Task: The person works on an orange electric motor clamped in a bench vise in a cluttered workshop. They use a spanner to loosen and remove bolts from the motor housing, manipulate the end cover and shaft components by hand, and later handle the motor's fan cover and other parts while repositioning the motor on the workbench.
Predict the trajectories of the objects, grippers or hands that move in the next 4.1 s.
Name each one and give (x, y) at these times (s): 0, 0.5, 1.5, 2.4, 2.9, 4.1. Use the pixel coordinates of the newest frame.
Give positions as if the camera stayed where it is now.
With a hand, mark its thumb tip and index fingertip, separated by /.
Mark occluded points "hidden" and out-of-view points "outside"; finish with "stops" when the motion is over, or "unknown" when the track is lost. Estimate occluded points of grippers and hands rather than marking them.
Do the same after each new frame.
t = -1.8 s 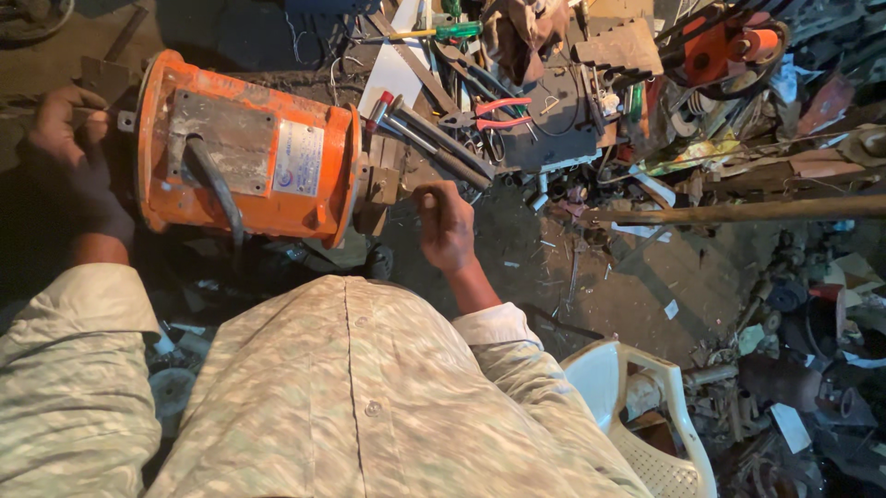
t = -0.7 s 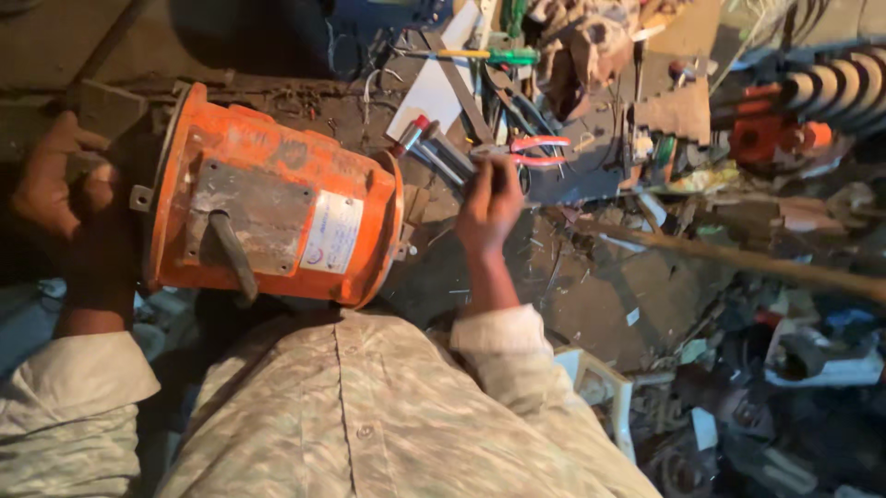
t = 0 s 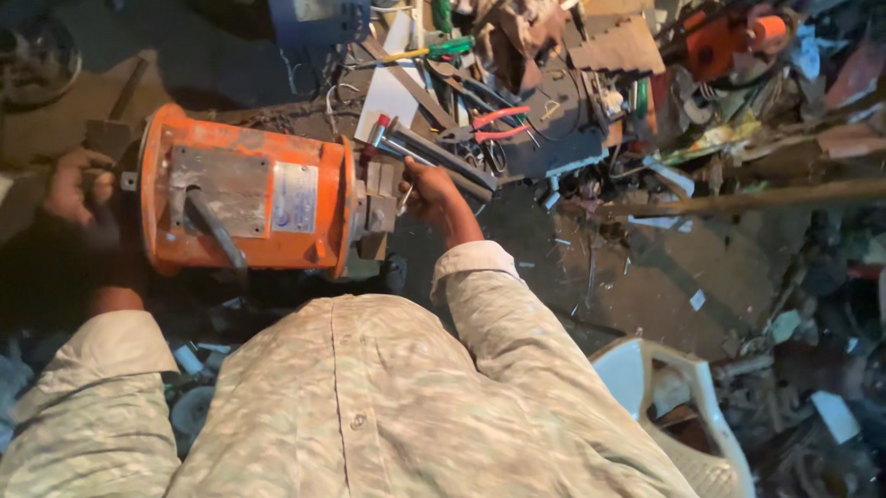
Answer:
orange electric motor: (249, 196) (246, 186) (250, 183) (265, 225) (245, 202) (234, 209)
steel spanner: (408, 191) (475, 204) (412, 213) (426, 190) (412, 178) (436, 77)
red-handled pliers: (487, 127) (487, 127) (487, 127) (487, 127) (487, 127) (502, 137)
shiny steel rod: (422, 160) (422, 160) (422, 160) (422, 160) (422, 160) (433, 140)
small red and white tube: (379, 130) (379, 130) (379, 130) (379, 130) (379, 130) (399, 86)
left hand: (103, 174)/(108, 171) (105, 162)/(103, 153) (107, 153)/(108, 152) (117, 217)/(119, 210) (108, 166)/(102, 154) (96, 166)/(87, 158)
right hand: (403, 150)/(403, 171) (501, 178)/(488, 186) (422, 197)/(419, 204) (426, 127)/(424, 147) (423, 118)/(408, 145) (416, 122)/(437, 87)

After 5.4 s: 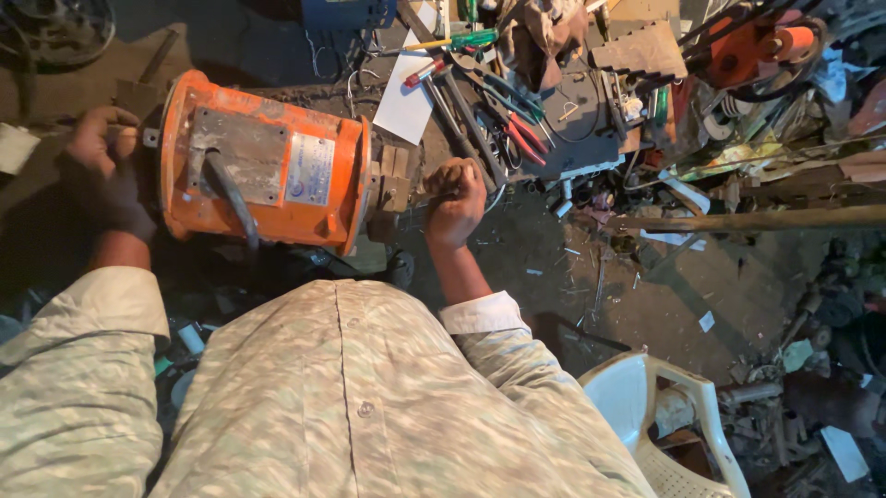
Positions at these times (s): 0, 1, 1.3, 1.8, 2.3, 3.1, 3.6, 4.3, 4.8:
orange electric motor: (266, 166) (272, 178) (285, 203) (274, 180) (275, 168) (269, 172) (285, 209) (269, 171) (263, 162)
steel spanner: (426, 198) (423, 199) (436, 187) (427, 179) (434, 203) (425, 201) (435, 201) (431, 187) (450, 199)
left hand: (134, 125)/(131, 127) (132, 149)/(141, 145) (141, 175)/(150, 169) (145, 157)/(146, 151) (134, 135)/(137, 136) (133, 145)/(135, 142) (142, 170)/(149, 170) (131, 143)/(136, 140) (128, 121)/(133, 121)
right hand: (471, 168)/(453, 182) (433, 163)/(433, 183) (436, 97)/(436, 126) (412, 129)/(420, 155) (453, 187)/(441, 196) (426, 174)/(435, 195) (449, 144)/(445, 167) (445, 146)/(441, 166) (483, 176)/(468, 188)

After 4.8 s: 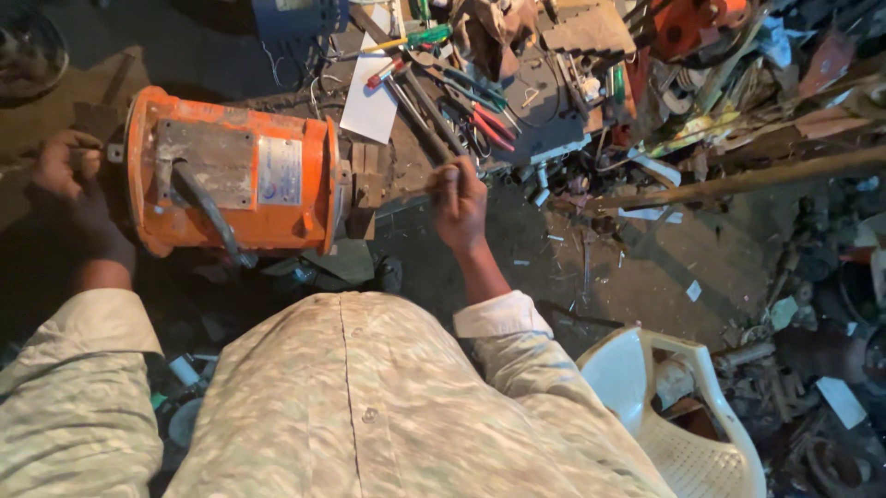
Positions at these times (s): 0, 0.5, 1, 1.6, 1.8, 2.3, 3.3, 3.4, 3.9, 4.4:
orange electric motor: (233, 174) (236, 170) (234, 174) (238, 185) (245, 196) (249, 206) (235, 175) (236, 175) (237, 174) (236, 186)
steel spanner: (422, 190) (400, 189) (396, 190) (391, 186) (394, 192) (392, 177) (430, 188) (418, 186) (398, 190) (399, 178)
left hand: (89, 145)/(94, 146) (93, 140)/(97, 139) (85, 143)/(95, 145) (94, 175)/(101, 168) (101, 176)/(103, 175) (99, 186)/(103, 190) (94, 152)/(93, 151) (93, 158)/(93, 153) (98, 152)/(96, 150) (91, 172)/(91, 163)
right hand: (451, 164)/(439, 178) (410, 163)/(411, 176) (406, 173)/(404, 186) (388, 162)/(401, 173) (394, 161)/(402, 174) (369, 136)/(379, 157) (462, 160)/(454, 163) (440, 161)/(432, 163) (408, 163)/(404, 167) (402, 140)/(407, 144)

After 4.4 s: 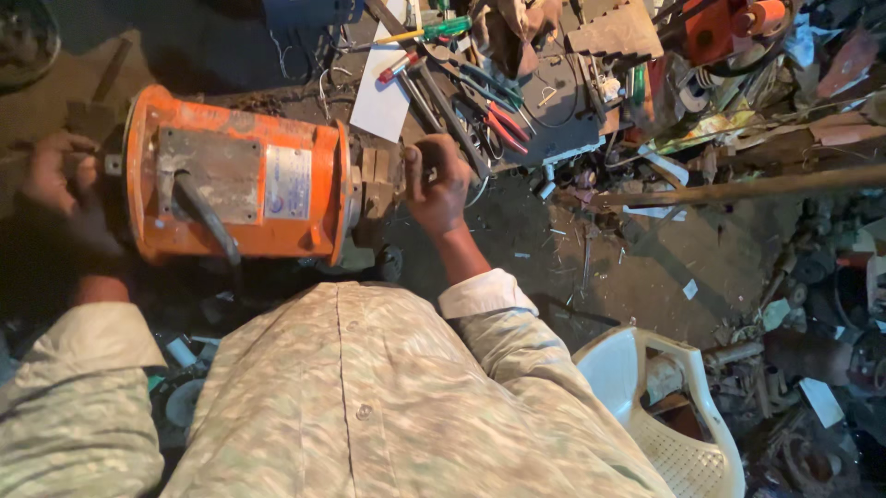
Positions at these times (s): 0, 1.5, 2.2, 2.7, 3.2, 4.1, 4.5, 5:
orange electric motor: (238, 180) (236, 170) (236, 171) (216, 199) (239, 212) (222, 177) stops
left hand: (87, 164)/(86, 153) (89, 151)/(86, 139) (90, 151)/(89, 147) (62, 156)/(72, 157) (78, 190)/(89, 191) (75, 148)/(82, 150) (82, 143)/(84, 146) (77, 149)/(84, 147)
right hand: (415, 145)/(420, 149) (432, 174)/(426, 181) (416, 172)/(416, 181) (402, 162)/(411, 185) (373, 143)/(381, 163) (433, 174)/(428, 185) (418, 170)/(415, 181) (411, 168)/(411, 181)

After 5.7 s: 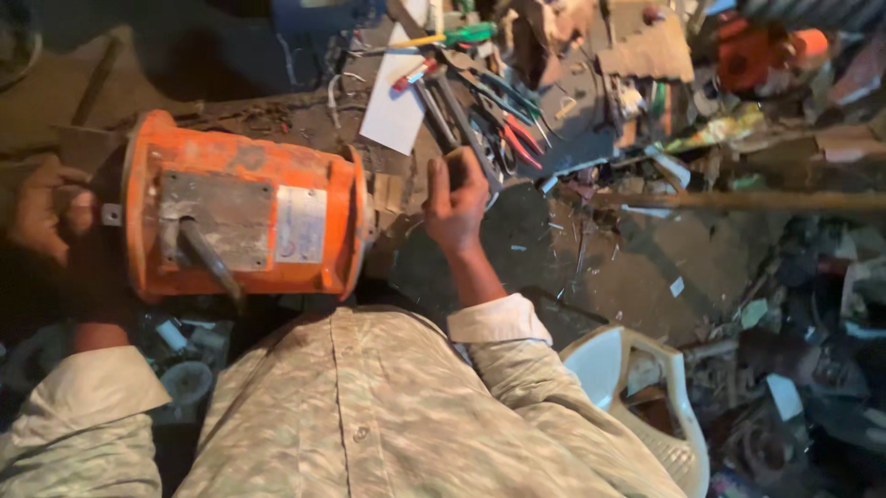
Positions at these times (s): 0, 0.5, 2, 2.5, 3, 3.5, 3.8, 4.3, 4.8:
orange electric motor: (245, 212) (244, 191) (229, 182) (256, 216) (242, 190) (225, 179) (233, 175) (236, 177) (250, 208)
steel spanner: (417, 221) (409, 184) (414, 218) (423, 213) (404, 185) (432, 217) (418, 218) (413, 219) (405, 225)
left hand: (78, 205)/(83, 198) (87, 166)/(84, 154) (67, 158)/(72, 150) (88, 196)/(89, 184) (79, 169)/(82, 166) (78, 157)/(71, 152) (72, 144)/(73, 139) (76, 150)/(75, 141) (90, 186)/(94, 181)
right hand: (435, 156)/(438, 173) (390, 140)/(396, 173) (418, 170)/(426, 200) (434, 141)/(440, 164) (393, 126)/(395, 150) (466, 193)/(449, 204) (439, 202)/(428, 209) (421, 190)/(425, 205) (420, 179)/(426, 200)

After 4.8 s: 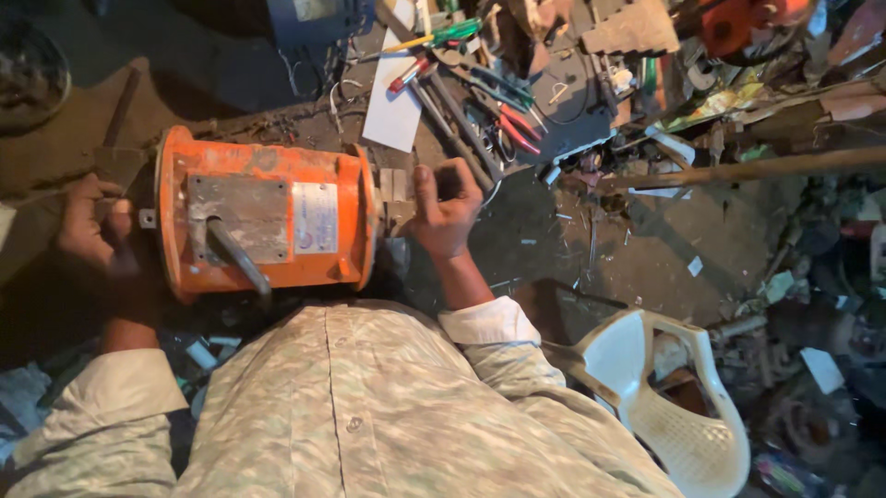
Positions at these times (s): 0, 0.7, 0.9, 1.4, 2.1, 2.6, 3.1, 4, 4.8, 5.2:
orange electric motor: (266, 217) (273, 213) (254, 205) (238, 197) (247, 193) (274, 217) (275, 210) (254, 188) (262, 201) (283, 225)
steel spanner: (413, 214) (412, 174) (442, 202) (429, 214) (420, 212) (427, 211) (426, 210) (425, 209) (422, 209) (438, 203)
left hand: (121, 207)/(124, 205) (128, 203)/(121, 185) (111, 198)/(104, 184) (114, 192)/(102, 186) (109, 179)/(107, 175) (127, 205)/(128, 204) (135, 205)/(144, 202) (117, 177)/(111, 174) (120, 195)/(120, 191) (133, 220)/(135, 206)
right hand: (422, 169)/(430, 189) (393, 121)/(389, 142) (446, 138)/(440, 158) (477, 163)/(458, 187) (441, 175)/(435, 197) (441, 172)/(442, 193) (377, 110)/(390, 133) (470, 160)/(451, 187) (435, 169)/(438, 194) (446, 111)/(446, 138)

